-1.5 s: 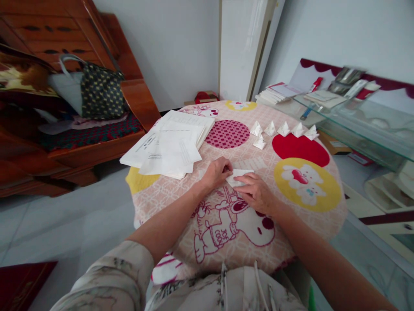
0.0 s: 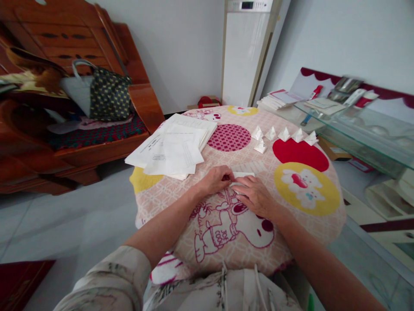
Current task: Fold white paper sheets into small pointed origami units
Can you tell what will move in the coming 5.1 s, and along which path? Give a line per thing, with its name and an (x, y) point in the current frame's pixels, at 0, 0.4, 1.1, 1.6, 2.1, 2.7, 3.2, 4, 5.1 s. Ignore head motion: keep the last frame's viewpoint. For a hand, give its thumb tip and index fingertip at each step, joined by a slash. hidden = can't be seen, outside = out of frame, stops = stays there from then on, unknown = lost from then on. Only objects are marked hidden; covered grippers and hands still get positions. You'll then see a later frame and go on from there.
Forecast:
left hand: (229, 181)/(232, 181) (228, 182)/(233, 182) (230, 191)/(239, 194) (230, 194)/(239, 198) (232, 194)/(239, 195) (232, 196)/(241, 198) (232, 196)/(241, 198) (233, 199)/(242, 198) (234, 200)/(242, 198)
right hand: (238, 196)/(231, 190) (243, 196)/(241, 202) (255, 190)/(246, 192) (243, 178)/(245, 185) (240, 179)/(242, 183) (241, 179)/(242, 183) (241, 178)/(242, 182) (240, 178)/(242, 182) (255, 179)/(253, 179)

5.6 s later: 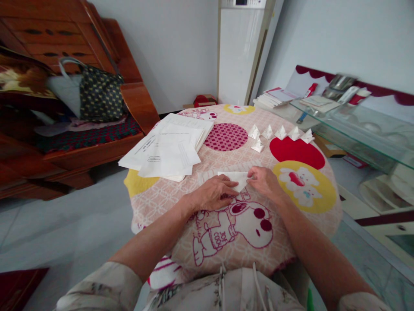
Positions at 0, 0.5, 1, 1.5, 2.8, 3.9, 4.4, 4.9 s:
left hand: (233, 201)/(240, 199) (233, 201)/(240, 198) (234, 200)/(240, 198) (234, 200)/(240, 197) (233, 202)/(239, 198) (233, 200)/(238, 201) (234, 201)/(237, 200) (232, 191)/(227, 196)
right hand: (249, 180)/(249, 179) (253, 173)/(249, 173) (250, 174)/(248, 174) (248, 175)/(242, 172) (240, 173)/(238, 175) (238, 178)/(237, 185) (240, 187)/(236, 189) (240, 190)/(234, 190)

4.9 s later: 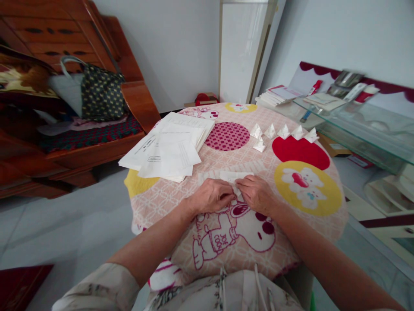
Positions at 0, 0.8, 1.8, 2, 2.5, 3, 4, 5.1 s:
small folded white paper: (234, 179) (238, 177) (239, 181) (240, 182) (240, 182) (235, 182) (237, 188) (238, 181)
left hand: (233, 192)/(228, 197) (229, 184)/(239, 182) (234, 192)/(238, 188) (233, 192)/(239, 187) (233, 192)/(239, 187) (225, 188)/(225, 191) (220, 187)/(218, 192) (226, 183)/(227, 175)
right hand: (241, 190)/(235, 191) (242, 192)/(235, 191) (242, 177)/(240, 178) (247, 177)/(245, 178) (247, 173)/(243, 173) (239, 179)/(235, 178) (222, 179)/(221, 180) (248, 178)/(246, 166)

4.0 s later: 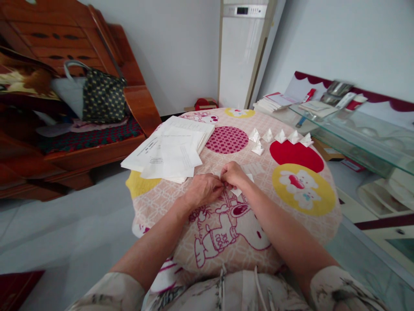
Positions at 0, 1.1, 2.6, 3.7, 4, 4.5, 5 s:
small folded white paper: (237, 189) (238, 182) (237, 181) stops
left hand: (220, 188)/(218, 193) (226, 184)/(227, 177) (229, 188)/(233, 190) (223, 180)/(221, 183) stops
right hand: (222, 181)/(221, 182) (247, 180)/(245, 168) (248, 190)/(244, 196) (247, 183)/(248, 188) stops

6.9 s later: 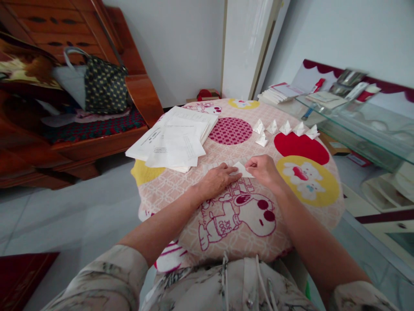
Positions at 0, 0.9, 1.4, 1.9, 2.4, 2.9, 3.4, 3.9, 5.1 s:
small folded white paper: (242, 170) (243, 171) (238, 170) (237, 169) (233, 170) (238, 151) (234, 145) (231, 150) (232, 151)
left hand: (229, 180)/(241, 177) (228, 180)/(240, 176) (231, 174)/(238, 173) (228, 174)/(233, 169) (215, 169)/(228, 165) (224, 135)/(229, 142) (233, 145)/(231, 136) (232, 147)/(231, 141) (233, 144)/(231, 149)
right hand: (251, 169)/(246, 171) (260, 177)/(258, 178) (243, 175)/(241, 175) (242, 175)/(242, 175) (243, 173)/(242, 172) (240, 153)/(249, 155) (239, 147)/(243, 154) (236, 145)/(234, 148) (236, 147)/(235, 154)

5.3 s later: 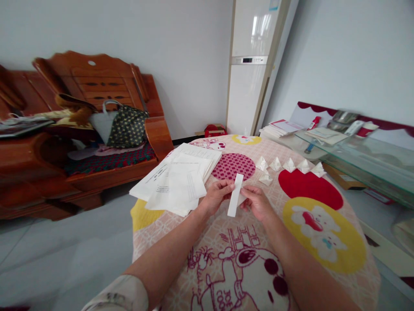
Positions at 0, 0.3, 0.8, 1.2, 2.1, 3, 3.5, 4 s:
left hand: (236, 186)/(234, 191) (236, 187)/(236, 190) (237, 189)/(233, 183) (234, 188)/(229, 183) (236, 185)/(231, 191) (242, 194)/(238, 190) (243, 190)/(240, 186) (239, 185)/(235, 188)
right hand: (240, 190)/(239, 195) (240, 190)/(240, 195) (240, 188)/(239, 195) (240, 190)/(238, 196) (247, 183)/(241, 188) (243, 189)/(242, 192) (245, 187)/(245, 191) (242, 183)/(244, 190)

